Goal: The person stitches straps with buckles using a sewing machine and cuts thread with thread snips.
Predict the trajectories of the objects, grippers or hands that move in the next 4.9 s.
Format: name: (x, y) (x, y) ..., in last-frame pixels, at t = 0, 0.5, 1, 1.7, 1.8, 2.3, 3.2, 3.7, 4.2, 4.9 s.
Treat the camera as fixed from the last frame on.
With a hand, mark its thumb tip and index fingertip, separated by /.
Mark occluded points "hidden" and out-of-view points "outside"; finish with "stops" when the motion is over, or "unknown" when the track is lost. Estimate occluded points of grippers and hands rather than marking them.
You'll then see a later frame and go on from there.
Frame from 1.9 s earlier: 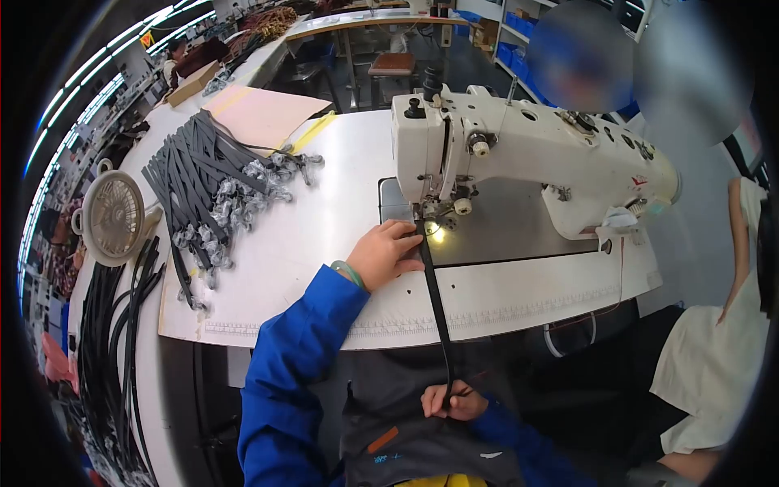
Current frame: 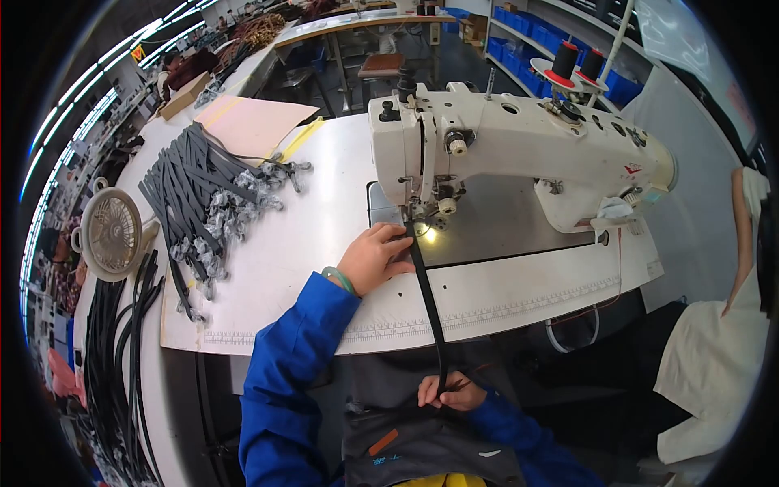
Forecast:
black strap with buckles: (430, 304) (429, 304) (427, 298) (426, 292) (425, 292) (420, 274) (404, 232) (399, 221) (412, 250) (409, 238)
thread snips: (456, 386) hidden hidden hidden hidden hidden hidden hidden (453, 320) (444, 281)
right hand: (443, 403)/(430, 405) (440, 420)/(429, 422) (436, 389)/(425, 388) (443, 390)/(426, 385) (444, 383)/(427, 378) (456, 353)/(449, 356) (433, 300)/(419, 292) (432, 307)/(420, 298) (436, 312)/(426, 302) (436, 276)/(422, 268)

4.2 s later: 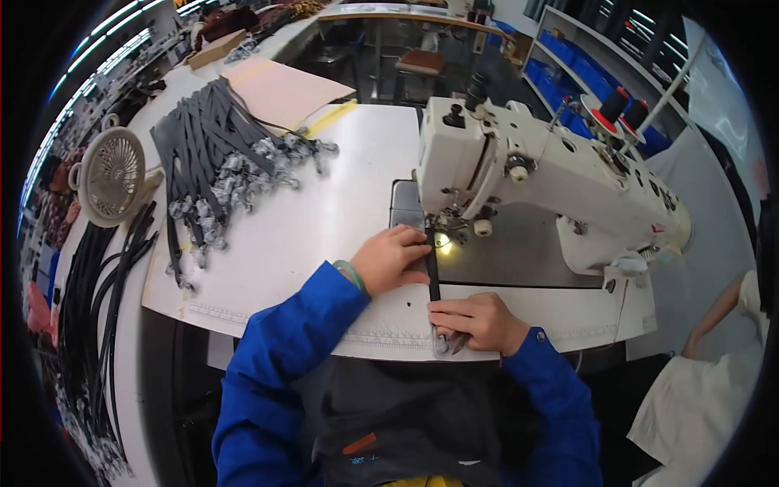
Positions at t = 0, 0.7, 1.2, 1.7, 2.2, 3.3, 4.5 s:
black strap with buckles: (432, 262) (431, 248) (431, 237) (430, 234) stops
thread snips: (460, 342) (459, 300) (458, 282) hidden hidden hidden hidden
left hand: (423, 281)/(427, 249) (420, 264)/(426, 249) (423, 254)/(425, 237) stops
right hand: (444, 330)/(438, 319) (451, 293)/(439, 282) (456, 271)/(443, 258) (693, 229)/(695, 220) (694, 225)/(688, 233) (695, 223)/(692, 227) (695, 236)/(686, 237)

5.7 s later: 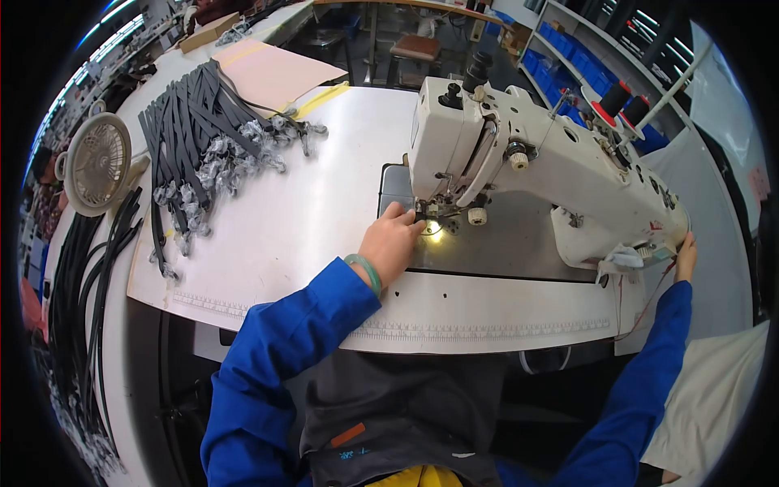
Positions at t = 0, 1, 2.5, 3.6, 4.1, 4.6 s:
black strap with buckles: (420, 215) (421, 211) (389, 139) (391, 190) (389, 157) (390, 151)
left hand: (406, 240)/(421, 224) (412, 238)/(419, 229) (384, 202)/(384, 193) (387, 229)/(383, 214) (378, 224)/(387, 210) (378, 225)/(388, 207)
right hand: (689, 230)/(682, 236) (692, 230)/(687, 235) (691, 220)/(688, 225) (680, 249)/(672, 244) stops

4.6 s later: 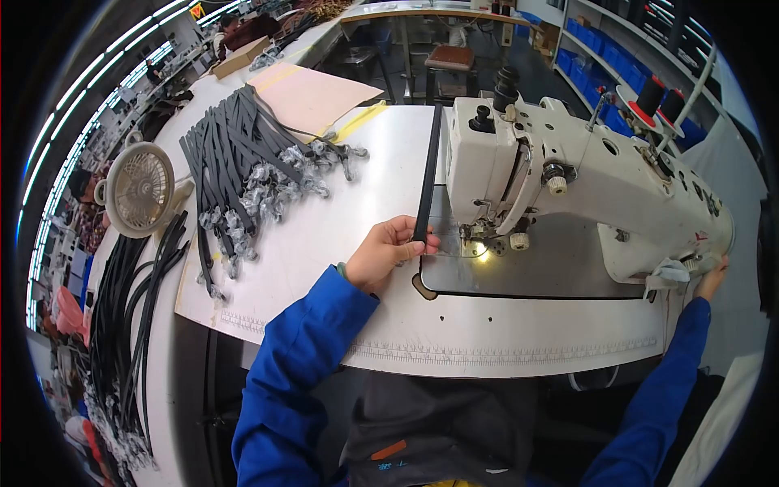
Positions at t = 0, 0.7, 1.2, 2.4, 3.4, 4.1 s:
black strap with buckles: (430, 174) (425, 153) (374, 155) (384, 214) (383, 212) (339, 184)
left hand: (422, 249)/(431, 231) (420, 251)/(432, 223) (427, 265)/(430, 249) (486, 281)/(486, 256) (483, 274)/(483, 250) (437, 263)/(434, 252)

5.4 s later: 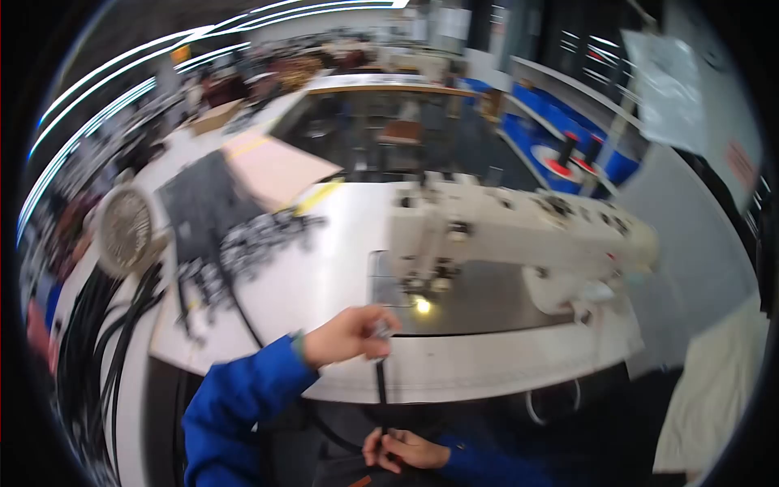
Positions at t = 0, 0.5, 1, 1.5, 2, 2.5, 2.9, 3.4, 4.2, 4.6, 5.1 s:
black strap with buckles: (347, 443) (391, 396) (409, 392) (391, 391) (391, 387) (363, 389) (390, 383) (385, 383) (390, 388) stops
left hand: (387, 351)/(396, 329) (334, 291)/(337, 274) (375, 341)/(381, 321) (370, 312)/(380, 287) (386, 322)/(388, 302) (386, 318)/(388, 306) (395, 315)/(404, 298) stops
right hand: (387, 435)/(369, 448) (391, 444)/(391, 453) (396, 436)/(390, 431) (399, 441)/(368, 438) (393, 433)/(383, 426) (662, 272)/(659, 265) (659, 219)/(661, 228) (661, 221)/(658, 231) (661, 258)/(654, 258) (664, 238)/(661, 245) (661, 266)/(652, 264)

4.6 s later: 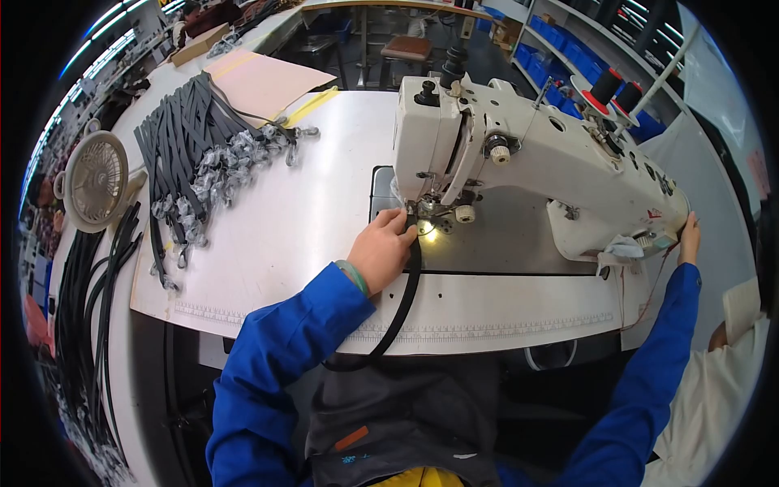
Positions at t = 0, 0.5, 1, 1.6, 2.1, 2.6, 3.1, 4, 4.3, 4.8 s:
black strap with buckles: (392, 334) (391, 332) (388, 330) (392, 332) (391, 332) (387, 329) (383, 330) (385, 329) (379, 328) (402, 311)
right hand: (692, 213)/(685, 218) (683, 240)/(674, 234) (682, 234)/(674, 232) (681, 234)/(674, 231) (688, 220)/(681, 224) (692, 212)/(686, 217) (692, 217)/(688, 217) (685, 225)/(682, 227) (688, 227)/(682, 225) (671, 243)/(669, 241)

